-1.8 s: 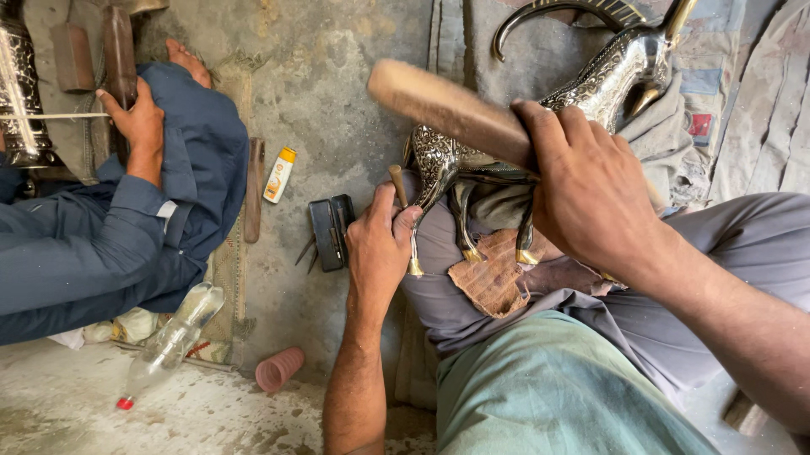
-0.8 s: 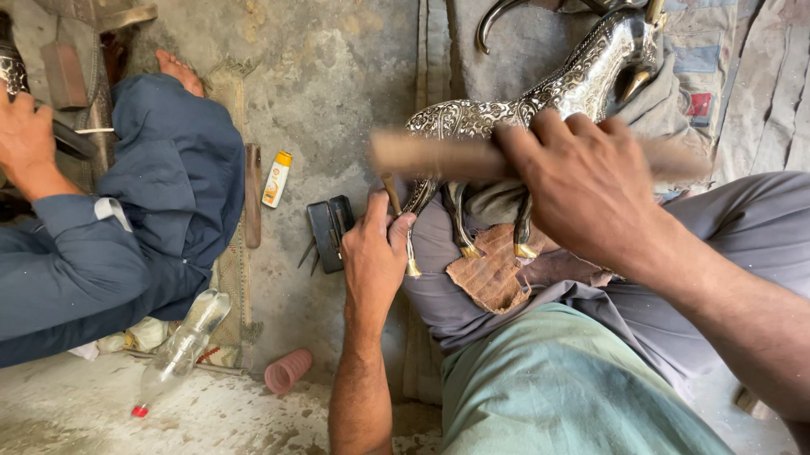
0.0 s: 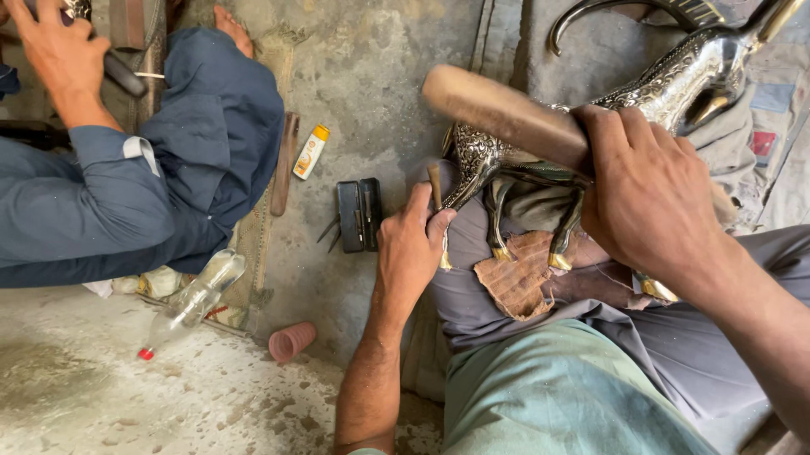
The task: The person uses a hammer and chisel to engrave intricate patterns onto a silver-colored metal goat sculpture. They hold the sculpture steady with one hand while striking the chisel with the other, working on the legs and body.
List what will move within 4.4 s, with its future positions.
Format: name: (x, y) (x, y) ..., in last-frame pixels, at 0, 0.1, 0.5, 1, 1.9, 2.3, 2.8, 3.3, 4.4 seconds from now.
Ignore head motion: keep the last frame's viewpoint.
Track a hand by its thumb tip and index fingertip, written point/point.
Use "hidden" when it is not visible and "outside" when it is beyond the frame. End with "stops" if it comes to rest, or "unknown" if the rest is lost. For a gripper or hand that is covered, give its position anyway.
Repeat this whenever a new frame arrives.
wooden mallet stick: (572, 144) (621, 169) (595, 161) (621, 183) outside (791, 215) outside (762, 213) (771, 229)
small chisel: (437, 192) (438, 194) (435, 195) (443, 203) (616, 151) (625, 159) (622, 158) stops
engraved metal goat sculpture: (582, 120) (577, 125) (576, 123) (584, 128) (600, 145) (601, 139) (594, 137) (597, 136) (601, 139)
left hand: (453, 209)/(432, 194) (455, 212)/(435, 196) (451, 213)/(431, 196) (454, 221)/(437, 202) (604, 183)/(620, 140) (605, 183)/(626, 149) (598, 180)/(619, 148) (595, 183)/(619, 154) (587, 182)/(612, 150)
right hand: (602, 169)/(591, 109) (617, 177)/(596, 149) (610, 171)/(596, 149) (621, 189)/(586, 147) (798, 226)/outside (792, 233)/outside (753, 228)/(796, 207) (763, 243)/(809, 204) (774, 263)/(806, 214)

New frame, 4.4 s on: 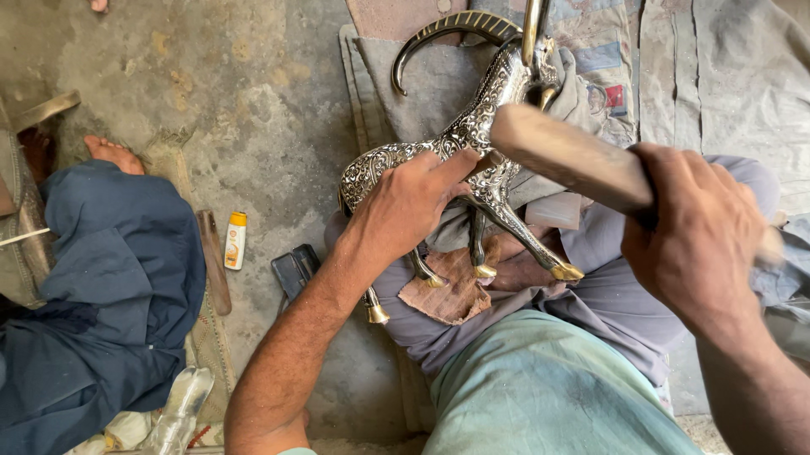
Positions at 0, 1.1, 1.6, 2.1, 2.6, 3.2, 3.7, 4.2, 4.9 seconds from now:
wooden mallet stick: (626, 181) (606, 169) (606, 167) (607, 144) (610, 163) (607, 157) (573, 147) (597, 157) (721, 174)
small chisel: (482, 164) (464, 163) (458, 167) (446, 167) (437, 169) (435, 178) (429, 170) (417, 179) (309, 176)
engraved metal goat sculpture: (458, 149) (456, 151) (456, 150) (459, 152) (460, 165) (461, 177) (458, 166) (460, 181) (466, 158)
left hand: (464, 191)/(472, 156) (454, 186)/(456, 155) (452, 188)/(453, 154) (449, 190)/(445, 157) (446, 190)/(437, 158) (439, 193)/(436, 160) (437, 194)/(429, 157) (434, 190)/(418, 161) (341, 177)/(318, 169)
right hand: (643, 208)/(645, 160) (624, 204)/(635, 152) (626, 194)/(626, 139) (623, 178)/(631, 123) (626, 187)/(616, 128) (631, 171)/(614, 124) (596, 173)/(597, 122) (610, 157)/(592, 120) (682, 224)/(717, 208)

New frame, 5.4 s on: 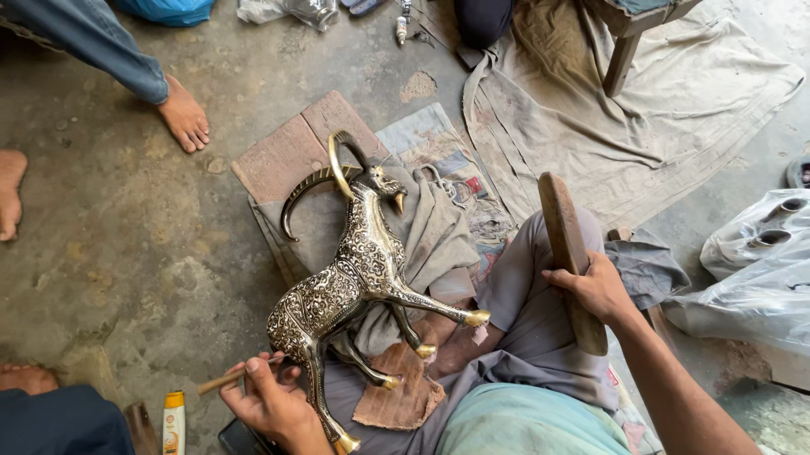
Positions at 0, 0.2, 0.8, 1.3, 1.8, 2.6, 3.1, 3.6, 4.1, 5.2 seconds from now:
wooden mallet stick: (572, 263) (572, 268) (567, 253) (447, 247) (413, 244) (416, 251) (406, 246) (421, 246) (405, 251) (404, 239)
small chisel: (233, 377) (230, 375) (254, 332) (313, 300) (311, 299) (309, 304) (309, 304) (308, 310) (307, 310) (303, 294)
left hand: (253, 363)/(241, 366) (248, 358)/(242, 357) (285, 324)/(268, 330) (337, 306)/(316, 290) (334, 310)/(307, 286) (332, 311)/(307, 292) (329, 311)/(306, 293) (325, 315)/(306, 303) (324, 313)/(304, 298) (319, 307)/(298, 287)
right hand: (548, 276)/(558, 273) (548, 280)/(558, 276) (540, 267)/(556, 263) (455, 269)/(434, 221) (436, 252)/(401, 215) (433, 260)/(398, 226) (424, 256)/(389, 226) (428, 251)/(387, 226) (420, 260)/(386, 228) (414, 249)/(381, 218)

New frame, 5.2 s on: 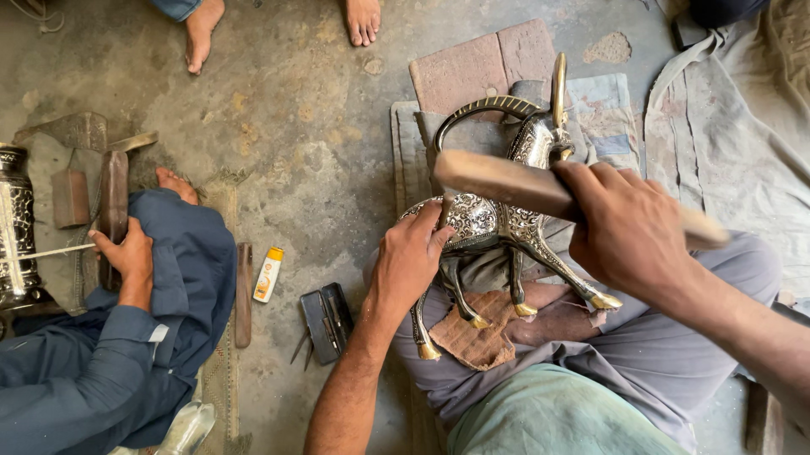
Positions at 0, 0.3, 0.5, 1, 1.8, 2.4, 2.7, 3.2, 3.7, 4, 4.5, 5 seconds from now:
wooden mallet stick: (576, 200) (566, 194) (566, 188) (579, 190) (580, 188) (576, 194) (523, 198) (562, 187) (515, 193) (521, 184) (565, 165) (528, 176)
small chisel: (444, 212) (440, 213) (439, 214) (433, 221) (421, 233) (418, 236) (408, 238) stops
left hand: (453, 229)/(443, 204) (450, 230)/(437, 203) (448, 231)/(434, 205) (447, 234)/(432, 215) (440, 236)/(418, 236) (434, 240)/(418, 237) (432, 242)/(417, 247) (434, 246)/(419, 251) (431, 246)/(416, 247) (433, 246)/(418, 248) (430, 248)/(419, 250) (431, 252)/(418, 249)
right hand: (582, 213)/(563, 169) (578, 215)/(559, 171) (576, 212)/(554, 166) (582, 204)/(552, 167) (563, 200)/(534, 170) (545, 203)/(518, 166) (531, 209)/(503, 165) (525, 201)/(494, 164) (521, 203)/(490, 166) (517, 189)/(484, 157) (533, 182)/(506, 157) (536, 182)/(499, 149)

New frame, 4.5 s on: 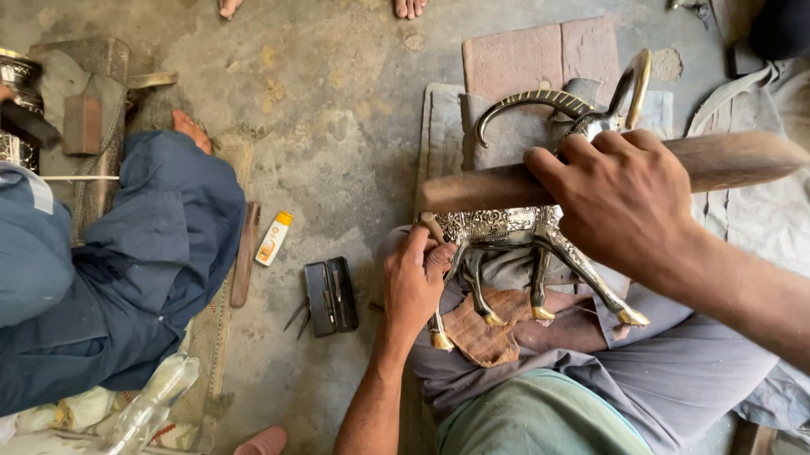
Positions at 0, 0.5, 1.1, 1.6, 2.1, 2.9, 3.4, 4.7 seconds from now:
wooden mallet stick: (614, 174) (574, 180) (564, 186) (606, 191) (577, 192) (588, 201) (595, 194) (575, 191)
small chisel: (435, 230) (433, 227) (435, 228) (439, 237) (438, 239) (437, 243) (438, 245) (429, 251)
left hand: (453, 239)/(439, 239) (453, 243)/(438, 238) (454, 245)/(438, 241) (451, 248)/(439, 244) (454, 252)/(438, 248) (450, 254)/(437, 250) (447, 255)/(440, 250) (445, 263)/(435, 261)
right hand: (575, 187)/(551, 157) (582, 188)/(548, 148) (572, 194)/(545, 161) (576, 205)/(550, 173) (578, 206)/(550, 171) (590, 218)/(561, 184) (580, 203)/(549, 179) (560, 202)/(537, 176)

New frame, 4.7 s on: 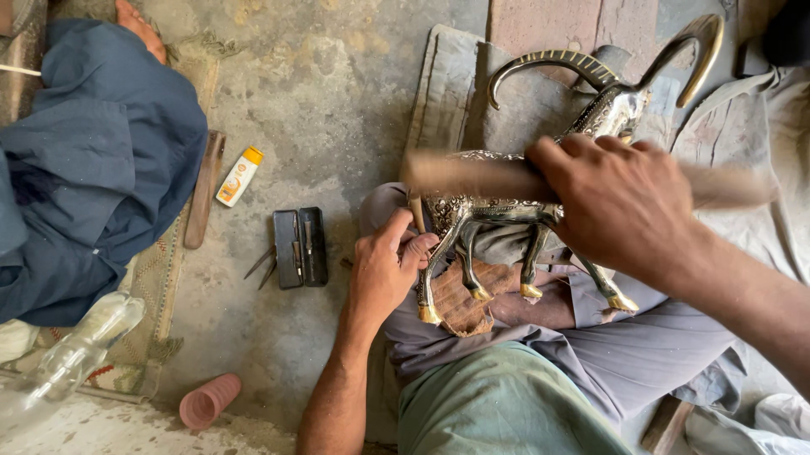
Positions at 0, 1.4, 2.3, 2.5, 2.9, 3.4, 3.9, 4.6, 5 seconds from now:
wooden mallet stick: (589, 181) (535, 172) (521, 174) (524, 172) (553, 159) (509, 177) (548, 168) (550, 162) (498, 185)
small chisel: (418, 217) (405, 242) (402, 243) (404, 247) (407, 251) (403, 259) (405, 268) (403, 271) (396, 272)
engraved metal goat sculpture: (521, 205) (506, 208) (501, 207) (500, 210) (499, 210) (495, 212) (497, 191) (490, 181) (495, 181)
left hand: (434, 233)/(421, 229) (423, 248)/(418, 250) (425, 253)/(417, 259) (425, 256)/(420, 260) (427, 258)/(420, 264) (426, 266)/(418, 273) (428, 271)/(420, 282) (426, 274)/(420, 280) (422, 275)/(420, 278)
right hand: (570, 190)/(552, 157) (525, 172)/(493, 151) (517, 182)/(498, 161) (508, 179)/(490, 159) (504, 178)/(484, 157) (487, 185)/(472, 163) (484, 187)/(475, 168) (482, 193)/(471, 169) (466, 193)/(460, 170)

